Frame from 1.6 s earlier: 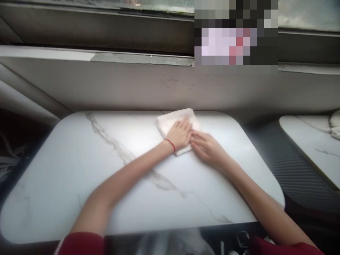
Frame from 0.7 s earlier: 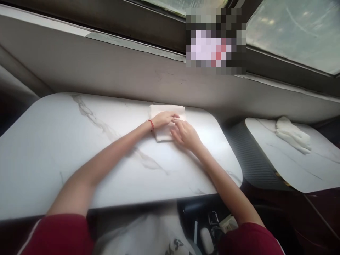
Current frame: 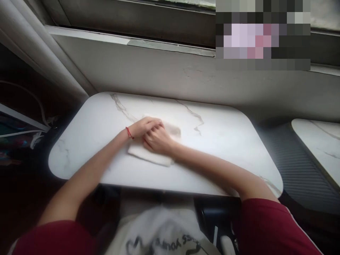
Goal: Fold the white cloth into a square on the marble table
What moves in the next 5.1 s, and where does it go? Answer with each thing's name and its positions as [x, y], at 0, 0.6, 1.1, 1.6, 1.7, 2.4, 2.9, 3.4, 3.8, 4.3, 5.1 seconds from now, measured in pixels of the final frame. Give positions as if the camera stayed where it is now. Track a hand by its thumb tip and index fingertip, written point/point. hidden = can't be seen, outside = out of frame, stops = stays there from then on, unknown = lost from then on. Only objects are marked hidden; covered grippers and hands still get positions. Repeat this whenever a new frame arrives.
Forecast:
folded white cloth: [155, 143] [139, 108] [140, 108] [127, 111] [124, 110] [110, 116] [90, 147] [88, 148] [119, 113] [131, 108] [135, 138]
left hand: [162, 121]/[163, 132] [128, 99]/[132, 97] [130, 103]/[131, 99] [116, 98]/[116, 103] [114, 97]/[113, 104] [114, 112]/[111, 114] [94, 149]/[92, 142] [104, 144]/[94, 141] [128, 115]/[123, 114] [136, 108]/[135, 101] [131, 115]/[127, 122]
right hand: [143, 140]/[145, 134] [129, 103]/[128, 100] [131, 102]/[128, 99] [118, 110]/[115, 104] [115, 113]/[112, 108] [101, 131]/[95, 122] [86, 171]/[82, 161] [95, 165]/[86, 157] [118, 131]/[112, 122] [125, 119]/[123, 104] [130, 148]/[128, 133]

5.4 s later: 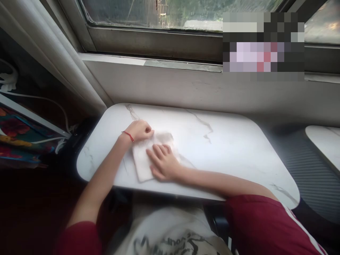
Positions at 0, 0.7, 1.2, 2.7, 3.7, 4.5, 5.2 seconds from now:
folded white cloth: [153, 156] [164, 136] [178, 121] [184, 156] [196, 117] [225, 171] [269, 177]
left hand: [152, 133]/[147, 140] [155, 127]/[156, 128] [162, 131]/[165, 127] [173, 138]/[173, 145] [194, 122]/[189, 116] [219, 166]/[218, 170] [259, 170]/[255, 167]
right hand: [151, 168]/[147, 152] [160, 141]/[158, 134] [172, 125]/[171, 119] [175, 156]/[179, 156] [199, 120]/[192, 115] [232, 176]/[224, 168] [269, 183]/[260, 172]

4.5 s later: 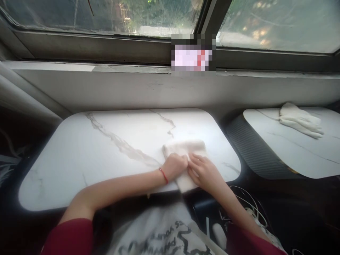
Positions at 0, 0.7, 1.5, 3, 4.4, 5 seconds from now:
folded white cloth: [185, 163] [218, 159] [185, 118] [187, 138] [162, 147] [162, 159]
left hand: [182, 159]/[182, 163] [212, 155]/[210, 153] [179, 114]/[176, 113] [182, 130]/[184, 128] [157, 141]/[155, 140] [156, 154]/[153, 156]
right hand: [190, 166]/[185, 160] [218, 164]/[213, 156] [187, 122]/[181, 117] [187, 134]/[189, 140] [171, 143]/[167, 143] [170, 153]/[168, 157]

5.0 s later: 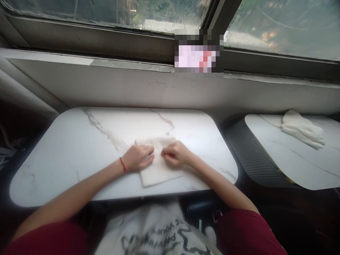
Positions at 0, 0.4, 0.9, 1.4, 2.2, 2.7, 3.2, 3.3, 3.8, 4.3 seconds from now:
folded white cloth: [158, 161] [162, 165] [151, 142] [136, 123] [130, 127] [121, 176] [115, 161] [115, 155] [104, 124] [92, 121]
left hand: [152, 156]/[149, 157] [154, 162]/[158, 161] [146, 144]/[150, 135] [139, 137]/[141, 132] [126, 126]/[125, 121] [123, 149]/[118, 153] [121, 136]/[117, 139] [118, 130]/[115, 133] [113, 123]/[112, 122] [102, 120]/[96, 116]
right hand: [167, 155]/[164, 159] [168, 157]/[166, 161] [162, 144]/[156, 142] [148, 135]/[142, 125] [140, 138]/[137, 137] [136, 172]/[143, 173] [133, 166]/[127, 168] [132, 156]/[119, 159] [121, 141]/[115, 139] [112, 129]/[105, 123]

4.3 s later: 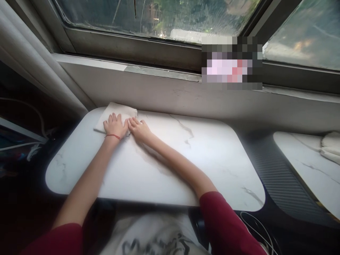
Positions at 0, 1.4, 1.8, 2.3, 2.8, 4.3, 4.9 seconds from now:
folded white cloth: [116, 120] [89, 174] [87, 169] [79, 159] [87, 142] [115, 162] [135, 126]
left hand: [126, 120]/[120, 116] [103, 160]/[99, 169] [93, 182]/[87, 161] [84, 157]/[88, 144] [101, 153]/[88, 131] [120, 172]/[116, 153] [144, 135]/[133, 118]
right hand: [133, 130]/[128, 123] [106, 181]/[105, 174] [96, 180]/[91, 174] [90, 167]/[86, 157] [88, 141]/[87, 139] [109, 178]/[96, 173] [138, 124]/[138, 119]

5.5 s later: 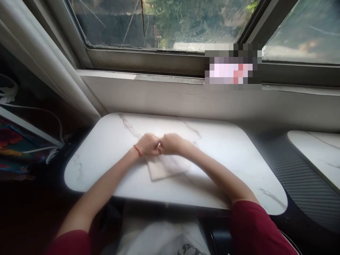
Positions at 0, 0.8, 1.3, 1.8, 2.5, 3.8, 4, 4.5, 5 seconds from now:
folded white cloth: [166, 160] [171, 155] [162, 126] [178, 146] [187, 145] [195, 185] [203, 187] [207, 155] [210, 136]
left hand: [159, 148]/[155, 148] [159, 142]/[158, 144] [158, 135]/[160, 131] [165, 141]/[169, 138] [168, 144]/[172, 142] [189, 174]/[191, 165] [198, 179]/[194, 167] [201, 144]/[200, 141] [206, 129]/[206, 129]
right hand: [160, 147]/[163, 149] [162, 139]/[163, 145] [163, 128]/[159, 121] [169, 146]/[170, 147] [179, 141]/[178, 141] unknown

